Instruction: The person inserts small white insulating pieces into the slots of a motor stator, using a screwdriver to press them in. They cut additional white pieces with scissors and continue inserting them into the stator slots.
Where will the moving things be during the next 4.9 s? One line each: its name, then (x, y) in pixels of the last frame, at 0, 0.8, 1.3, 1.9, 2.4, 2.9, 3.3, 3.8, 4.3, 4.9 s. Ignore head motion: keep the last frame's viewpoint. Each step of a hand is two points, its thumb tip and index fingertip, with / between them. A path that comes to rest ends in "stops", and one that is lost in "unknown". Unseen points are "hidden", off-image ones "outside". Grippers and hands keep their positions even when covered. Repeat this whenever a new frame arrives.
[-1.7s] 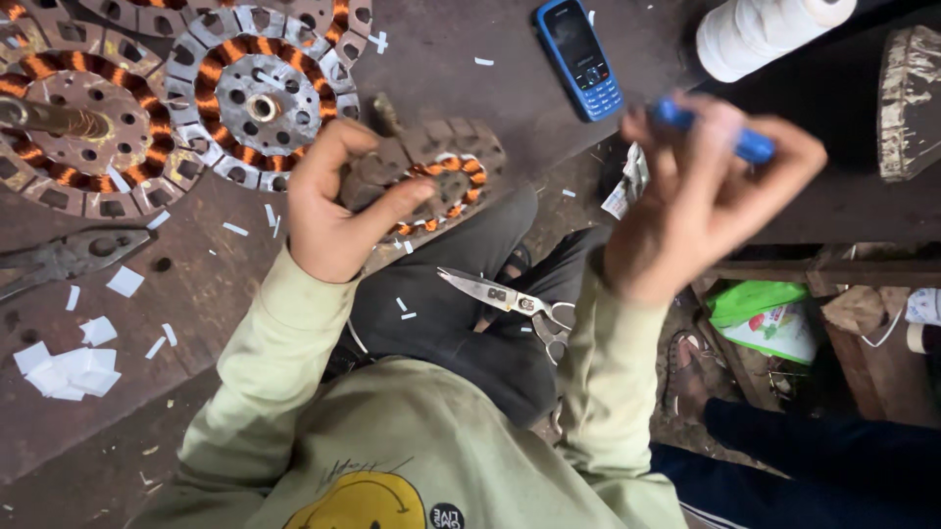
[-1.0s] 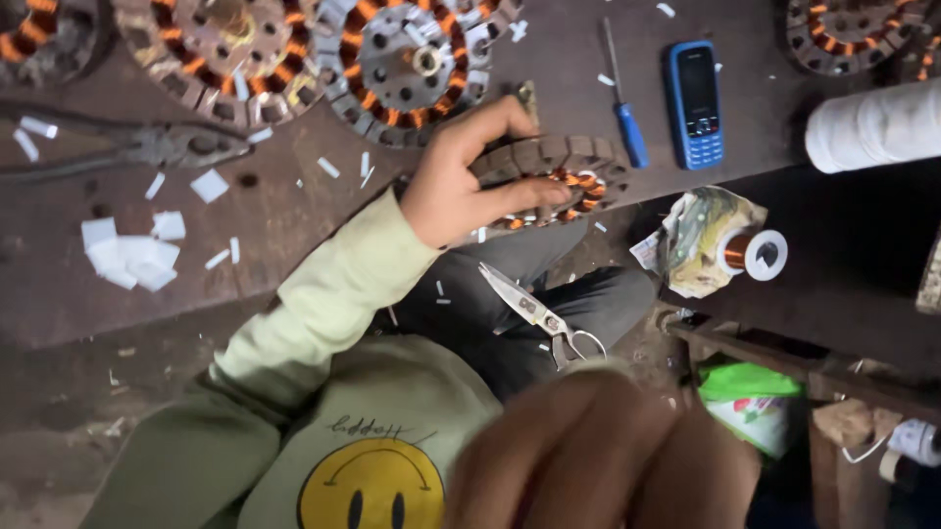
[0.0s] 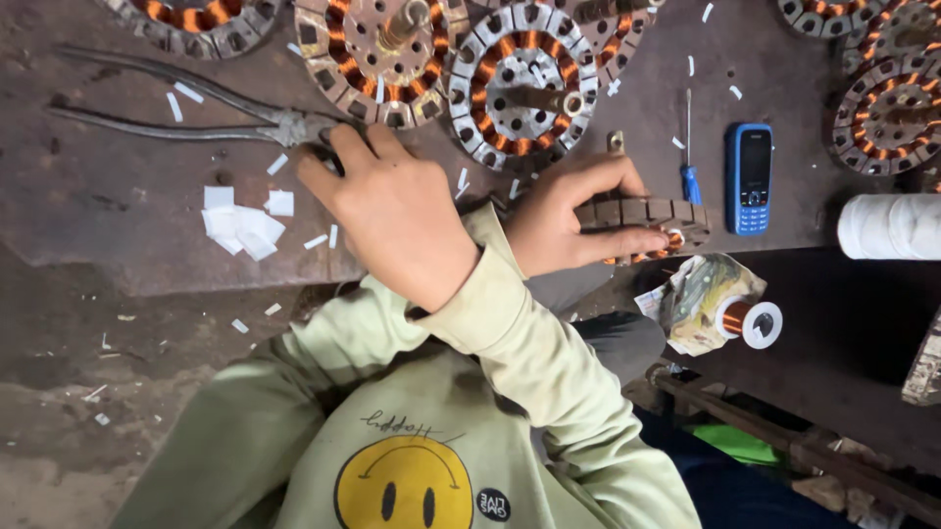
copper-wound motor stator with shaft: (641, 225) (653, 252) (655, 257) (659, 257) (657, 259) (663, 264) (656, 261) (646, 290) (645, 294) (692, 260)
small white insulating piece: hidden hidden (662, 281) (653, 280) (654, 281) (660, 281) (646, 280) (637, 291) (628, 301) (664, 255)
left hand: (657, 245)/(633, 207) (653, 287)/(662, 239) (643, 278)/(665, 239) (644, 280)/(658, 245) (644, 278)/(674, 247) (649, 289)/(680, 252) (651, 306)/(674, 243) (649, 319)/(659, 266) (638, 323)/(663, 279) (678, 278)/(688, 236)
right hand: (353, 202)/(315, 161) (384, 250)/(362, 214) (691, 303)/(713, 299) (677, 296)/(687, 295) (662, 318)/(675, 296) (651, 316)/(676, 283) (690, 315)/(731, 293) (624, 321)/(681, 281) (631, 331)/(678, 295) (779, 214)/(782, 200)

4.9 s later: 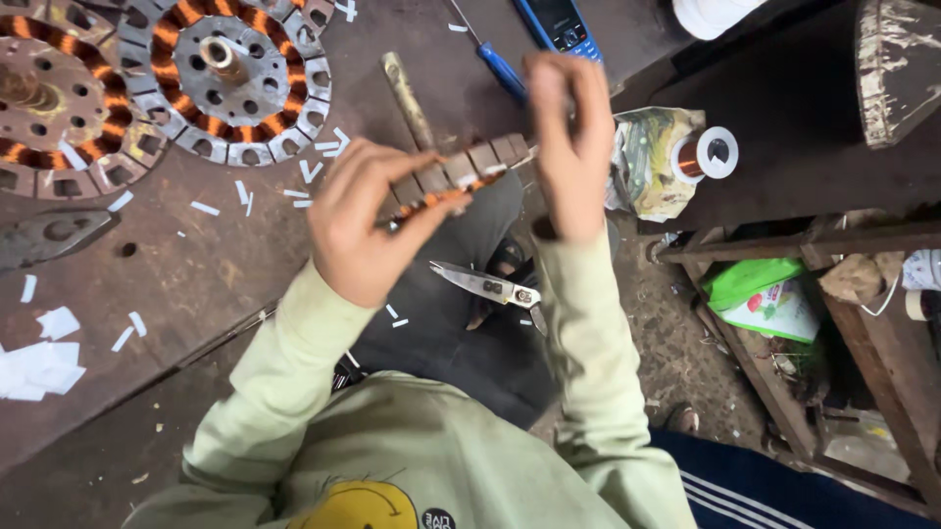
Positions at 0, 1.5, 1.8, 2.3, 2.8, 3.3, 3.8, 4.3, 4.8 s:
copper-wound motor stator with shaft: (453, 176) (410, 191) (439, 198) (416, 196) (410, 195) (415, 204) (401, 187) (360, 161) (389, 174)
blue-handled screwdriver: (484, 50) (469, 175) (362, 269) (517, 175) (461, 173) (657, 77) (453, 73) stops
small white insulating piece: (468, 181) hidden (458, 210) hidden hidden hidden hidden hidden hidden
small white insulating piece: (57, 322) (57, 322) (57, 322) (57, 322) (57, 322) (57, 322) (57, 322) (18, 337) (277, 273)
left hand: (459, 199)/(425, 158) (427, 206)/(389, 168) (402, 218)/(391, 191) (429, 218)/(379, 176) (444, 206)/(383, 168) (439, 217)/(378, 183) (430, 198)/(383, 164) (393, 187)/(352, 156) (419, 200)/(376, 156)
right hand: (514, 79)/(524, 63) (454, 189)/(449, 106) (365, 258)/(339, 204) (613, 192)/(616, 139) (500, 193)/(505, 143) (780, 114)/(772, 48) (493, 60)/(503, 35) outside (97, 380)/(57, 360)

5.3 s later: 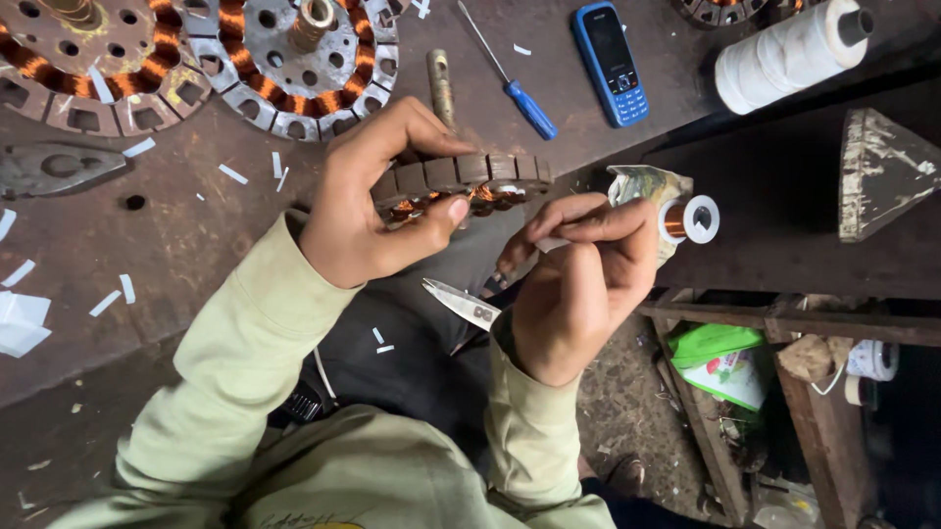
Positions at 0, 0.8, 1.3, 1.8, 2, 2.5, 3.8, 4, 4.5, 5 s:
copper-wound motor stator with shaft: (462, 181) (465, 182) (464, 198) (463, 203) (465, 204) (464, 202) (487, 208) (488, 209) (470, 214) (490, 234)
small white insulating piece: (551, 244) (515, 226) (492, 215) (488, 226) (488, 217) (507, 215) (513, 229) (508, 230) (496, 233) hidden
left hand: (453, 208)/(444, 167) (453, 199)/(445, 168) (458, 225)/(448, 181) (454, 232)/(440, 190) (457, 232)/(443, 190) (470, 229)/(456, 184) (484, 235)/(469, 203) (485, 231)/(475, 194) (497, 249)/(462, 179) (506, 269)/(475, 207)
right hand: (571, 236)/(580, 234) (694, 383)/(752, 402) (516, 233)/(525, 223) (511, 235)/(501, 224) (518, 242)/(502, 226) (522, 223)/(526, 227) (523, 241)/(527, 243) (518, 260)/(517, 235) (526, 244)/(564, 180) (511, 283)/(513, 204)

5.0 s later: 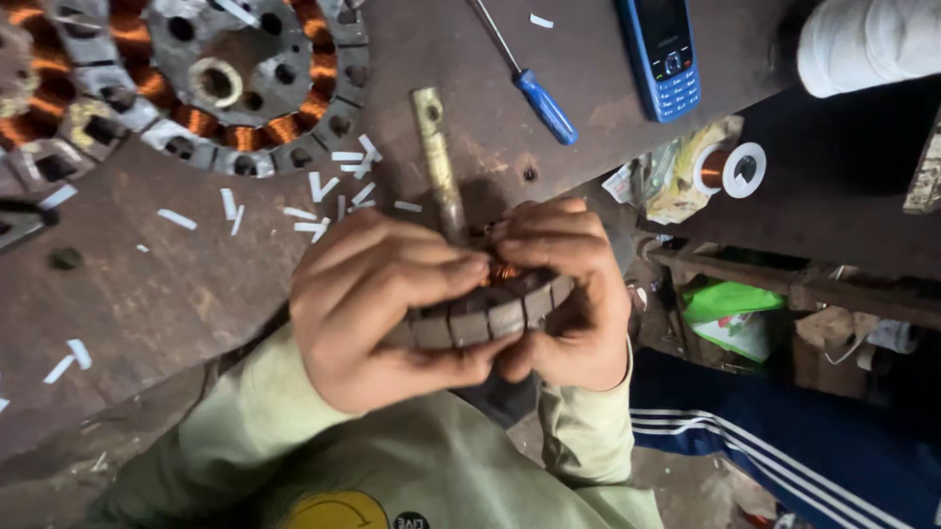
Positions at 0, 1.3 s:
copper-wound motor stator with shaft: (482, 298) (482, 210)
left hand: (498, 342)/(463, 273) (484, 239)/(452, 184)
right hand: (499, 369)/(520, 251) (563, 127)/(600, 117)

